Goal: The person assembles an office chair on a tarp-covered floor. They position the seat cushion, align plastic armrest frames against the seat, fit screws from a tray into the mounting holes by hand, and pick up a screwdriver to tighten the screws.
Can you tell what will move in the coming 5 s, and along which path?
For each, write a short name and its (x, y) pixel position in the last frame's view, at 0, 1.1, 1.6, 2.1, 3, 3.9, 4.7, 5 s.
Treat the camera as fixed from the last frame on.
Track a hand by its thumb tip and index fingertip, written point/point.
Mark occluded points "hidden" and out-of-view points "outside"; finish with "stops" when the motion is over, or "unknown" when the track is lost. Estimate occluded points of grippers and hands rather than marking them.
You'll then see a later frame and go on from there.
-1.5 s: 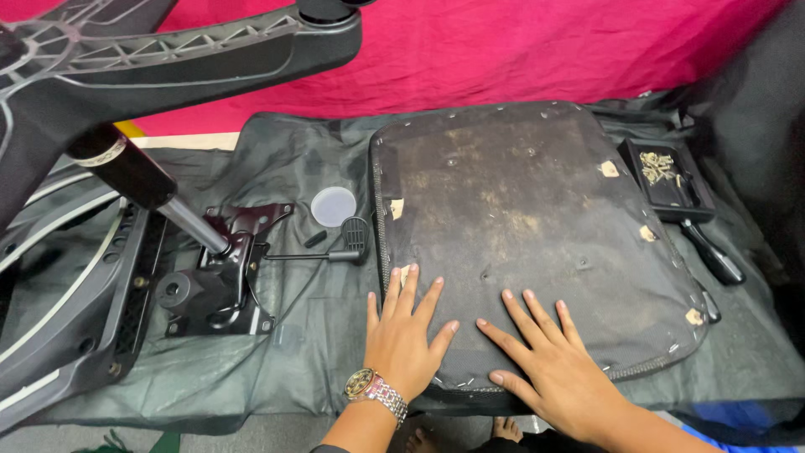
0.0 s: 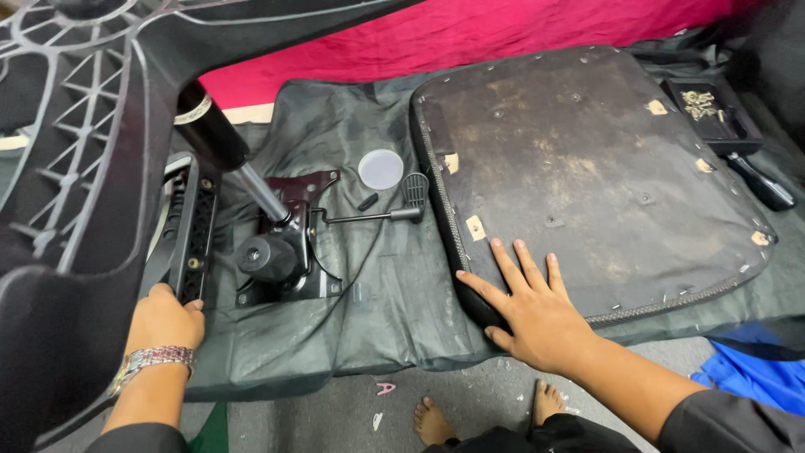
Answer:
black plastic armrest frame: (170, 239) (470, 309) (339, 319) (273, 318) (242, 300) (126, 254) (163, 259) (108, 308)
left hand: (200, 301)/(172, 300) (398, 309)/(367, 316) (357, 334)/(334, 330) (311, 367)/(278, 363) (231, 389)/(199, 365) (144, 312)/(108, 298) (184, 322)/(150, 293) (183, 318)/(155, 303)
right hand: (493, 334)/(457, 268) (582, 337)/(535, 303) (571, 308)/(543, 297) (549, 288)/(536, 283) (546, 287)/(531, 277) (541, 282)/(536, 278) (584, 273)/(570, 273) (609, 275)/(595, 279)

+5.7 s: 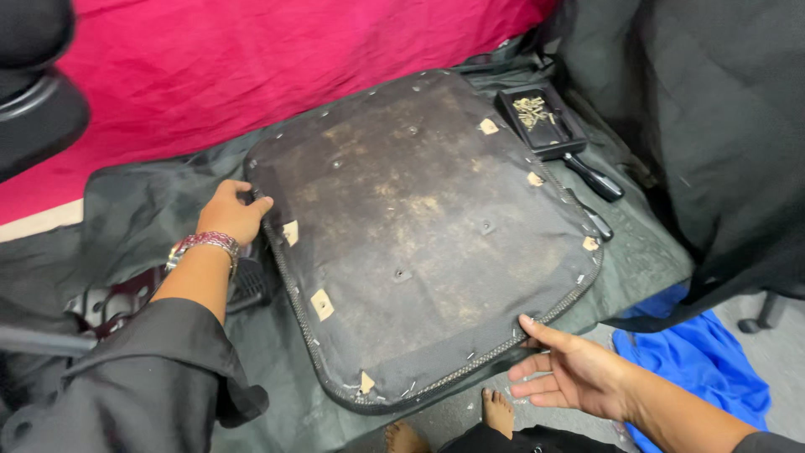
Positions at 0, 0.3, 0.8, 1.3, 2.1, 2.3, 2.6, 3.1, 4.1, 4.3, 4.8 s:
black seat cushion: (415, 226) (418, 225) (417, 231) (355, 243) (415, 240) (415, 237) (413, 244) (401, 262) (383, 266) stops
black tray of screws: (541, 120) (541, 120) (541, 120) (541, 120) (541, 120) (541, 120) (541, 120) (506, 132) (518, 121) (477, 116) (389, 203)
left hand: (270, 202)/(243, 188) (268, 164)/(252, 200) (254, 148)/(228, 179) (121, 307)/(125, 286) (305, 418)/(315, 406) (312, 420)/(323, 412) (326, 421)/(359, 415) (327, 411)/(358, 419) (313, 405)/(348, 421) (319, 399)/(355, 451) (267, 419)/(258, 443)
right hand: (524, 315)/(518, 354) (525, 315)/(513, 355) (553, 314)/(535, 314) (568, 252)/(540, 243) (533, 149)/(517, 158) (525, 148)/(513, 170) (522, 151)/(508, 170) (520, 152)/(507, 169) (538, 132)/(528, 145) (525, 109)/(517, 121) (454, 155)/(454, 153)

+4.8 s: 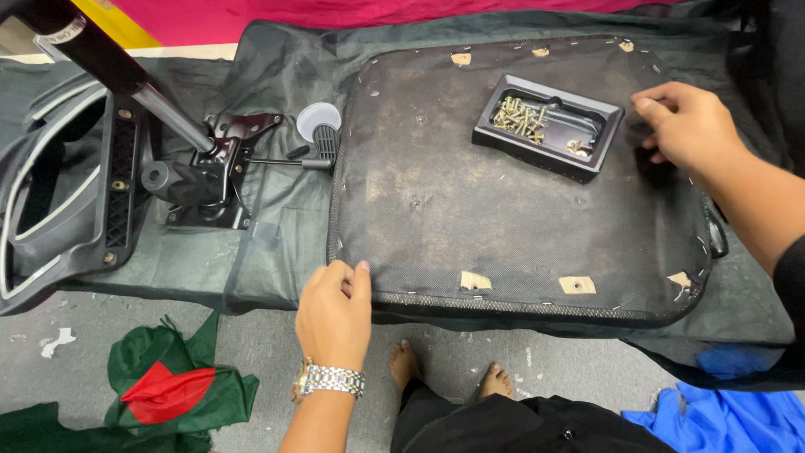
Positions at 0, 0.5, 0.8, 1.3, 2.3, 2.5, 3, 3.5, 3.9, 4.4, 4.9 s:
black plastic armrest frame: (65, 195) (65, 195) (65, 195) (80, 187) (60, 287) (147, 381) outside (590, 363) (606, 352) (605, 330) (620, 345)
left hand: (370, 269)/(356, 286) (364, 265)/(328, 242) (225, 224)/(222, 225) (146, 260)/(120, 251) outside (8, 413)/(40, 435) (345, 343)/(341, 374) (465, 243)/(452, 243) (438, 272)/(441, 230) (440, 277)/(445, 246) (454, 325)/(436, 290)
right hand: (641, 104)/(639, 105) (640, 234)/(670, 181) (476, 283)/(466, 264) (408, 267)/(411, 256) (443, 256)/(441, 232) (437, 293)/(439, 239) (752, 295)/(646, 288) (740, 340)/(730, 325) (768, 340)/(755, 322) (752, 317)/(746, 305) (763, 313)/(751, 301)

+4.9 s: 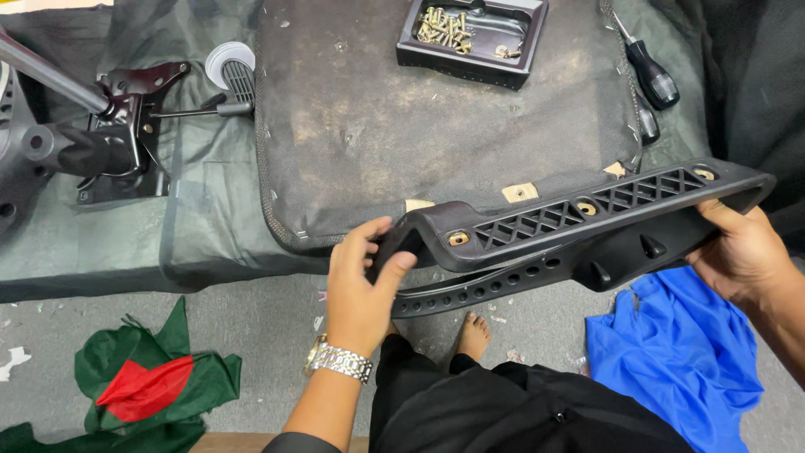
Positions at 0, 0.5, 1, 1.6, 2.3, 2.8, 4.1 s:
black plastic armrest frame: (572, 239) (428, 218) (240, 164) (195, 125) (197, 111) stops
black plastic armrest frame: (15, 151) (15, 151) (15, 151) (15, 151) outside outside (281, 281)
left hand: (409, 258)/(384, 227) (258, 227)/(281, 246) (143, 206)/(189, 229) (155, 195)/(193, 229) (52, 246)/outside outside outside/(196, 427)
right hand: (701, 191)/(689, 182) (604, 139)/(574, 108) (283, 230)/(295, 165) (247, 189)/(251, 159) (232, 243)/(208, 183) (227, 259)/(204, 218) (572, 88)/(530, 127)

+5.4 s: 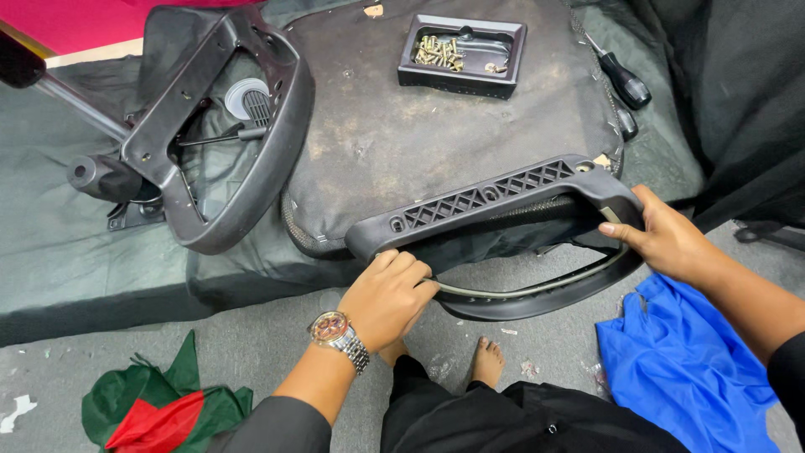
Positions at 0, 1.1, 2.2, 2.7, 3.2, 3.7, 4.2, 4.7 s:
black plastic armrest frame: (497, 239) (518, 277) (552, 252) (540, 228) (494, 206) (473, 209) (512, 238) (565, 168)
left hand: (426, 295)/(430, 289) (394, 278)/(354, 237) (414, 232)/(396, 197) (406, 177)/(334, 141) (311, 118)/(272, 92) (292, 82)/(267, 55) (470, 33)/outside (323, 141)/(364, 171)
right hand: (599, 228)/(616, 216) (636, 284)/(627, 289) (652, 168)/(644, 212) (684, 139)/(655, 197) (689, 166)/(622, 203) (691, 90)/(599, 125) (592, 140)/(547, 154) (659, 71)/(619, 54)

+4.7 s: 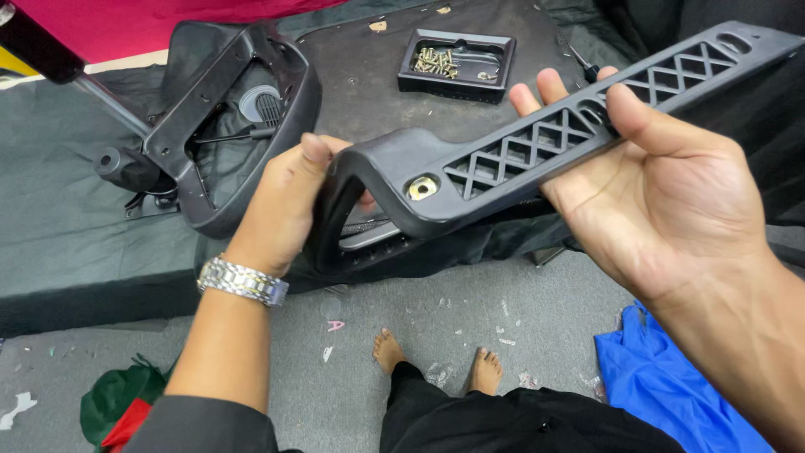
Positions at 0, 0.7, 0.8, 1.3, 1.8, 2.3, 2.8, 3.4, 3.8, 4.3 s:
black plastic armrest frame: (233, 126) (233, 126) (233, 126) (233, 126) (233, 126) (233, 126) (233, 126) (233, 126) (222, 111) (288, 84)
black plastic armrest frame: (541, 164) (585, 238) (577, 226) (524, 239) (518, 244) (504, 243) (437, 208) (166, 293) (121, 270) (54, 289)
left hand: (329, 139)/(367, 172) (375, 264)/(402, 197) (370, 258)/(401, 198) (362, 243)/(396, 193) (392, 294)/(396, 214) (377, 266)/(366, 223) (273, 224)/(278, 232) outside/(22, 374) outside/(42, 353) outside/(49, 366)
right hand: (627, 83)/(593, 67) (613, 206)/(595, 195) (607, 201)/(588, 184) (566, 191)/(545, 195) (551, 206)/(530, 211) (536, 204)/(514, 209) (497, 147)/(464, 149) (304, 139)/(329, 131) (316, 114)/(317, 120) (403, 93)/(400, 97)

